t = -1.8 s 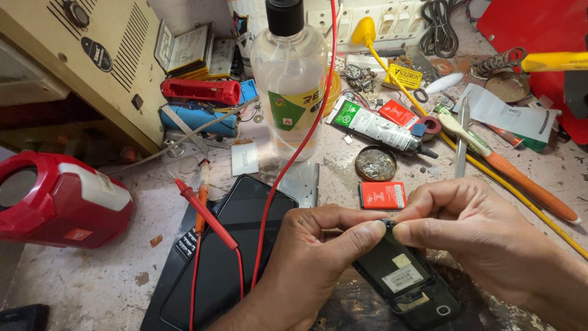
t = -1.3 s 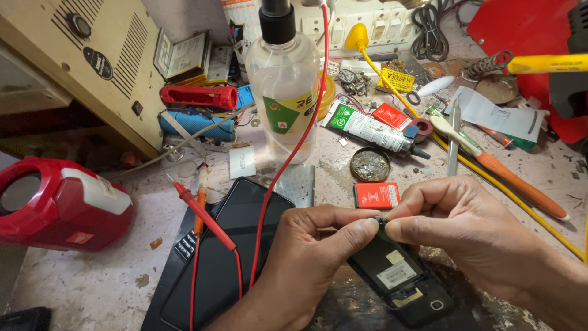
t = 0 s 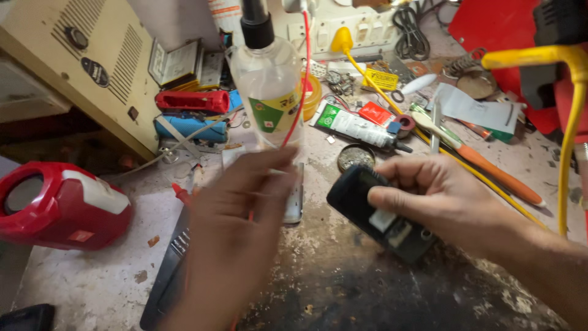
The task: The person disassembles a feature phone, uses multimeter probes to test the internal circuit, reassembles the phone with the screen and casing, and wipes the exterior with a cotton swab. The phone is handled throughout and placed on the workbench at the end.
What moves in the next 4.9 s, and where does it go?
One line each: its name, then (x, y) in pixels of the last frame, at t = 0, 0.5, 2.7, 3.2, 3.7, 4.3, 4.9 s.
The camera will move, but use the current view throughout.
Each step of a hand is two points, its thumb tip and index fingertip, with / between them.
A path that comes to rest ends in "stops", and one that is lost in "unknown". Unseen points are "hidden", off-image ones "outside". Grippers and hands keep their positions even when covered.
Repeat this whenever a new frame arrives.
black feature phone with open back: (380, 212) (392, 198) (394, 185) (392, 207) (387, 212) (357, 237) (360, 228)
black smartphone: (179, 290) (234, 257) hidden hidden hidden hidden hidden
red multimeter probe: (182, 194) (219, 252) hidden hidden hidden hidden hidden
left hand: (294, 178)/(290, 151) (247, 220)/(251, 182) (82, 227)/(58, 196) (354, 185)/(360, 176) (351, 193)/(359, 186) (343, 186)/(353, 195) (349, 188)/(356, 185)
right hand: (371, 196)/(360, 190) (384, 179)/(372, 176) (389, 170)/(379, 160) (384, 195)/(369, 181) (385, 184)/(368, 194) (370, 201)/(359, 214) (381, 205)/(367, 203)

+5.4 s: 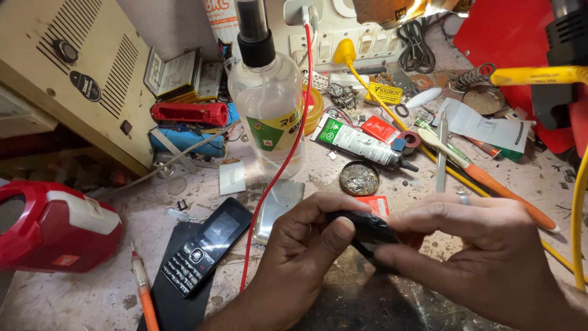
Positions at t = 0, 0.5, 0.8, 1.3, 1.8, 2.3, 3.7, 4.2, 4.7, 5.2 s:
black feature phone with open back: (369, 236) (378, 237) (360, 228) (355, 223) (359, 228) (352, 233) (352, 232) (352, 232) (363, 243) (370, 250)
white plastic pry tool: hidden (419, 225) (420, 224) (422, 220) (427, 210) (405, 229) (401, 227) (400, 224) (422, 239) (418, 245)
left hand: (352, 228)/(364, 212) (350, 240)/(352, 215) (337, 237)/(337, 210) (346, 238)/(344, 214) (360, 245)/(357, 220) (359, 248)/(359, 226) (362, 246)/(362, 223) (362, 246)/(362, 220) (382, 263)/(376, 233) (391, 269)/(383, 237)
right hand: (388, 257)/(389, 222) (431, 182)/(434, 164) (432, 211)/(434, 200) (424, 229)/(425, 219) (433, 218)/(429, 195) (429, 233)/(424, 213) (424, 233)/(423, 208) (421, 226)/(420, 205) (441, 235)/(446, 223) (441, 240)/(450, 227)

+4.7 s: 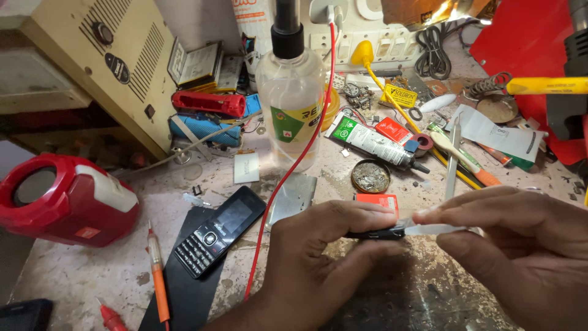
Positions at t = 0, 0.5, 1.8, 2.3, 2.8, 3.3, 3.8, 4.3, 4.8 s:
black feature phone with open back: (375, 233) (381, 240) (382, 239) (382, 239) (379, 236) (383, 223) (377, 217) (355, 241) (356, 239)
white plastic pry tool: (434, 229) (431, 235) (424, 234) (425, 233) (420, 235) (485, 167) (424, 156) (423, 184) (421, 219)
left hand: (392, 253)/(388, 224) (401, 258)/(395, 228) (399, 257)/(394, 227) (398, 257)/(394, 227) (395, 254)/(392, 225) (385, 244)/(385, 221) (366, 233)/(365, 205) (356, 232)/(354, 210) (367, 236)/(364, 215)
right hand: (450, 231)/(455, 220) (449, 237)/(459, 224) (446, 240)/(452, 224) (447, 239)/(456, 224) (447, 245)/(453, 227) (508, 162)/(509, 142) (441, 159)/(430, 150) (429, 198)/(421, 195) (433, 208)/(414, 168)

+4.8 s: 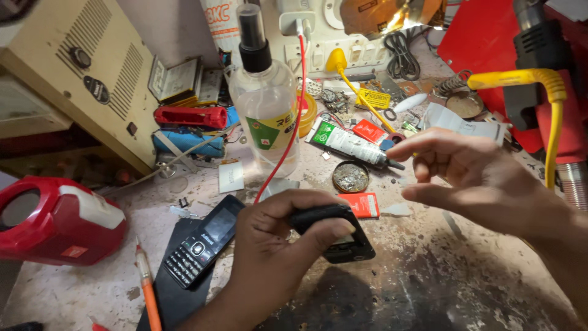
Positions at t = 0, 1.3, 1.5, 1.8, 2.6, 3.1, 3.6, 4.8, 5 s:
black feature phone with open back: (334, 233) (343, 220) (365, 209) (369, 211) (364, 225) (364, 229) (367, 221) (381, 226) (383, 226)
left hand: (344, 228)/(341, 209) (317, 187)/(325, 181) (308, 183)/(329, 177) (320, 192)/(334, 185) (329, 207)/(340, 203) (334, 212)/(342, 211) (339, 214)/(344, 205) (353, 227)/(376, 229) (355, 227)/(377, 230)
right hand: (406, 198)/(387, 162) (376, 246)/(362, 231) (392, 201)/(375, 198) (388, 190)/(375, 201) (374, 218)/(363, 204) (380, 227)/(367, 209) (390, 225)/(378, 196) (401, 171)/(387, 147) (404, 170)/(389, 144)

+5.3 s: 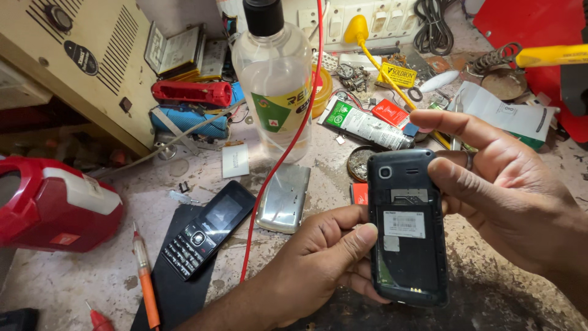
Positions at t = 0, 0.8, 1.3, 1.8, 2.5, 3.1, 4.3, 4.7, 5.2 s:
black feature phone with open back: (407, 227) (373, 229) (364, 218) (372, 255) (365, 273) (352, 283) stops
white plastic pry tool: hidden hidden hidden hidden (409, 207) (409, 207) (409, 207) (409, 207) (409, 193)
green-handled screwdriver: hidden hidden hidden hidden hidden hidden (467, 141) (407, 155) (427, 160)
metal tweezers: (460, 132) (460, 132) (460, 132) (460, 132) (460, 132) (460, 132) (455, 170) (478, 148) (478, 148)
silver metal phone panel: (283, 198) (283, 198) (283, 198) (283, 198) (283, 198) (283, 198) (312, 210) (319, 217) (319, 217)
left hand: (372, 228)/(397, 230) (332, 191)/(340, 188) (337, 189)/(345, 189) (359, 218)/(362, 202) (384, 274)/(361, 212) (388, 322)/(407, 255) (281, 211)/(283, 206) (288, 210)/(294, 208) (287, 212)/(289, 209)
right hand: (443, 164)/(417, 127) (403, 207)/(382, 196) (408, 222)/(381, 207) (407, 221)/(391, 216) (482, 110)/(481, 104) (484, 121)/(481, 108) (507, 150)/(503, 126) (413, 197)/(390, 180) (411, 194)/(409, 184)

